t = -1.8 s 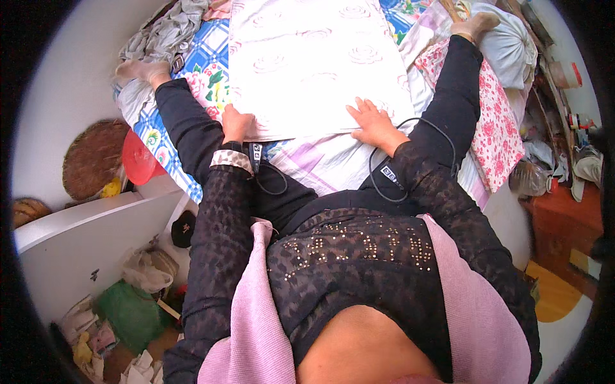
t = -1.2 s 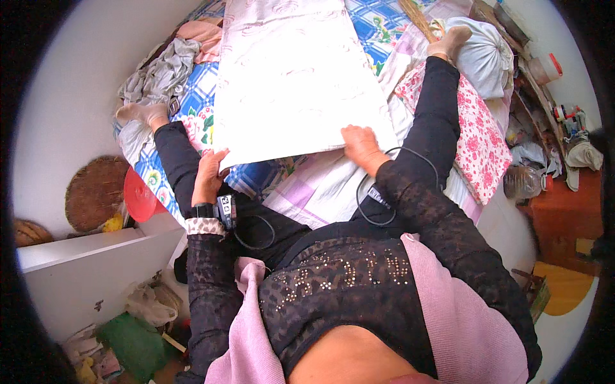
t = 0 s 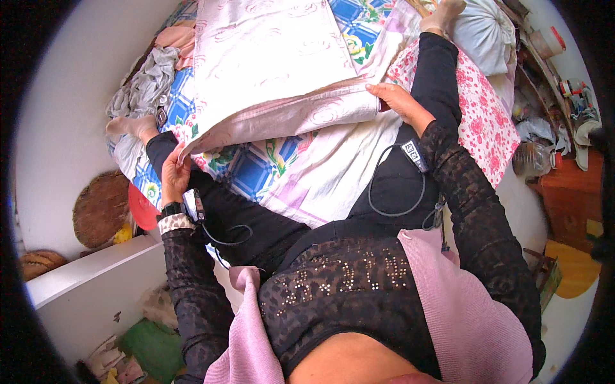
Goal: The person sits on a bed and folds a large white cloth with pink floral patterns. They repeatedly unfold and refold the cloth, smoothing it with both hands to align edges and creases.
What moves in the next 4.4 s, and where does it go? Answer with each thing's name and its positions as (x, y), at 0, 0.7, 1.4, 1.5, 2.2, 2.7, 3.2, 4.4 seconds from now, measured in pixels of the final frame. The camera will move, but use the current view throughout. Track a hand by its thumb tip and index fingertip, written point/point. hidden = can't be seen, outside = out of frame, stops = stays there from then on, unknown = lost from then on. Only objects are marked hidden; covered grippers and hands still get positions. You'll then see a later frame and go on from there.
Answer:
white cloth with pink rose pattern: (272, 58) (269, 60) (273, 61) (273, 61) (276, 46) (277, 43) (279, 43) (290, 45)
left hand: (178, 149)/(183, 141) (190, 126)/(192, 126) (202, 122)/(200, 120) (202, 123)/(200, 121) (299, 76)/(301, 60) (342, 69)/(341, 57) (341, 77)/(337, 70) (327, 107)/(340, 105)
right hand: (368, 87)/(366, 96) (355, 81)/(354, 85) (354, 67)/(353, 74) (359, 59)/(353, 69) (342, 54)/(349, 55) (340, 48)/(343, 50) (342, 54)/(336, 50) (352, 78)/(351, 79)

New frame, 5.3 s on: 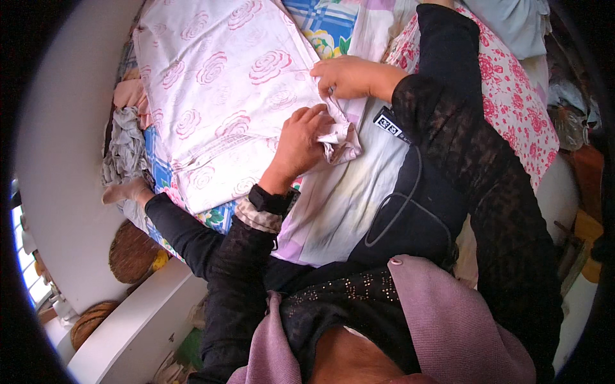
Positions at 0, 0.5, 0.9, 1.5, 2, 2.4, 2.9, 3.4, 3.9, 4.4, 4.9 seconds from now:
white cloth with pink rose pattern: (229, 91) (225, 91) (225, 90) (227, 87) (220, 80) (220, 74) (221, 82) (215, 82) (219, 77) (215, 78) (217, 72)
left hand: (327, 141)/(332, 122) (333, 139)/(333, 120) (330, 140)/(332, 120) (323, 126)/(332, 100) (323, 117)/(330, 98) (300, 87)/(302, 77) (287, 106)/(278, 93) (166, 173)/(167, 163) (179, 161)/(172, 161) (185, 171)/(178, 166) (188, 178)/(186, 177)
right hand: (334, 90)/(329, 93) (340, 105)/(345, 100) (342, 97)/(348, 95) (342, 101)/(350, 106) (306, 79)/(291, 63) (305, 49)/(297, 46) (322, 94)/(312, 78) (321, 78)/(318, 69) (307, 48)/(311, 39) (311, 39)/(312, 33) (315, 45)/(317, 33)

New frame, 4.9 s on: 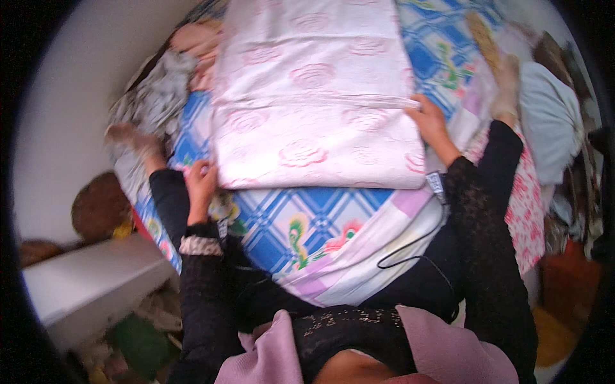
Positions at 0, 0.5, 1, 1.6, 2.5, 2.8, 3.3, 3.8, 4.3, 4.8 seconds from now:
white cloth with pink rose pattern: (312, 82) (316, 81) (312, 81) (300, 62) (338, 150) (339, 153) (340, 157) (335, 148) (332, 141) (334, 132)
left hand: (214, 168)/(211, 165) (281, 148)/(270, 119) (243, 142)/(229, 122) (222, 164)/(221, 160) (248, 250)/(247, 242) (247, 253)/(246, 250) (305, 210)/(307, 187) (262, 183)/(246, 164) (240, 157)/(236, 150) (241, 138)/(241, 145)
right hand: (408, 111)/(412, 100) (329, 179)/(321, 150) (406, 122)/(413, 98) (404, 162)/(399, 157) (419, 246)/(416, 240) (418, 249)/(415, 241) (328, 222)/(328, 200) (423, 173)/(436, 156) (292, 193)/(283, 168) (415, 121)/(425, 101)

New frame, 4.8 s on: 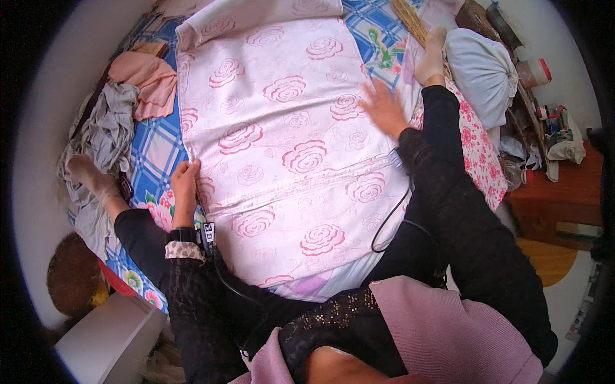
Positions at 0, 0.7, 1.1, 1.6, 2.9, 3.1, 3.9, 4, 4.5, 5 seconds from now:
left hand: (196, 160)/(197, 168) (181, 155)/(181, 153) (180, 155)/(180, 154) (177, 154)/(178, 156) (191, 142)/(191, 142) (195, 144)/(194, 143) (198, 144)/(194, 142) (197, 144)/(193, 142) (185, 139)/(191, 137) (196, 144)/(191, 145)
right hand: (358, 105)/(364, 84) (369, 93)/(372, 91) (365, 83)/(368, 86) (370, 80)/(372, 83) (376, 78)/(379, 81) stops

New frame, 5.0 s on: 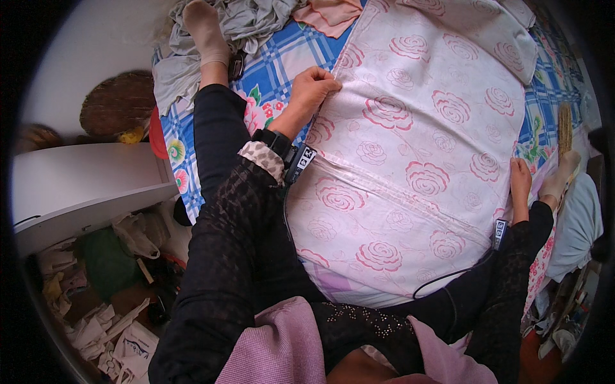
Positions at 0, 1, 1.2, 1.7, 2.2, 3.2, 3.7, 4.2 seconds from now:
left hand: (340, 84)/(334, 81) (338, 82)/(330, 80) (337, 81)/(329, 77) (341, 78)/(338, 77) (329, 79)/(329, 77) (338, 69)/(341, 70) (353, 81)/(357, 83) (355, 86)/(353, 87)
right hand: (513, 159)/(513, 163) (513, 160)/(513, 163) (517, 159)/(515, 161) (512, 160)/(508, 160) (512, 161)/(507, 161) (518, 141)/(515, 136) (362, 86)/(362, 81) (365, 88)/(367, 83)

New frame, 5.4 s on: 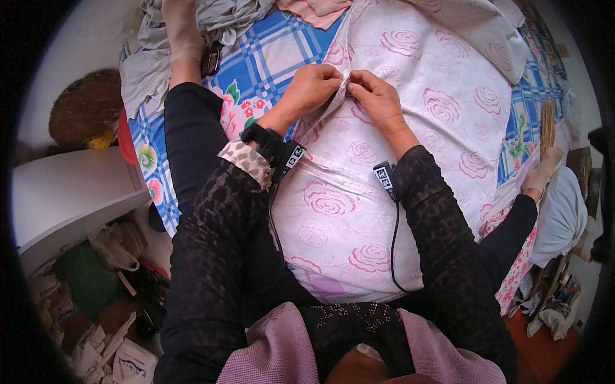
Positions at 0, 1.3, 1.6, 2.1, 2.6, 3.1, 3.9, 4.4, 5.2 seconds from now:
white cloth with pink rose pattern: (406, 132) (406, 132) (405, 133) (405, 133) (408, 133) (408, 134) (414, 134) (415, 130) (425, 135)
left hand: (340, 82)/(338, 84) (342, 72)/(336, 69) (341, 82)/(338, 77) (346, 83)/(339, 80) (337, 84)/(334, 85) (312, 67)/(312, 63) (306, 60)/(305, 66) (320, 46)/(313, 56) (397, 80)/(420, 60)
right hand: (351, 86)/(348, 80) (360, 87)/(358, 85) (360, 88)/(358, 86) (359, 88)/(356, 86) (353, 88)/(351, 87) (506, 160)/(501, 160) (494, 159)/(492, 161) (492, 146)/(491, 151) (495, 139)/(494, 136)

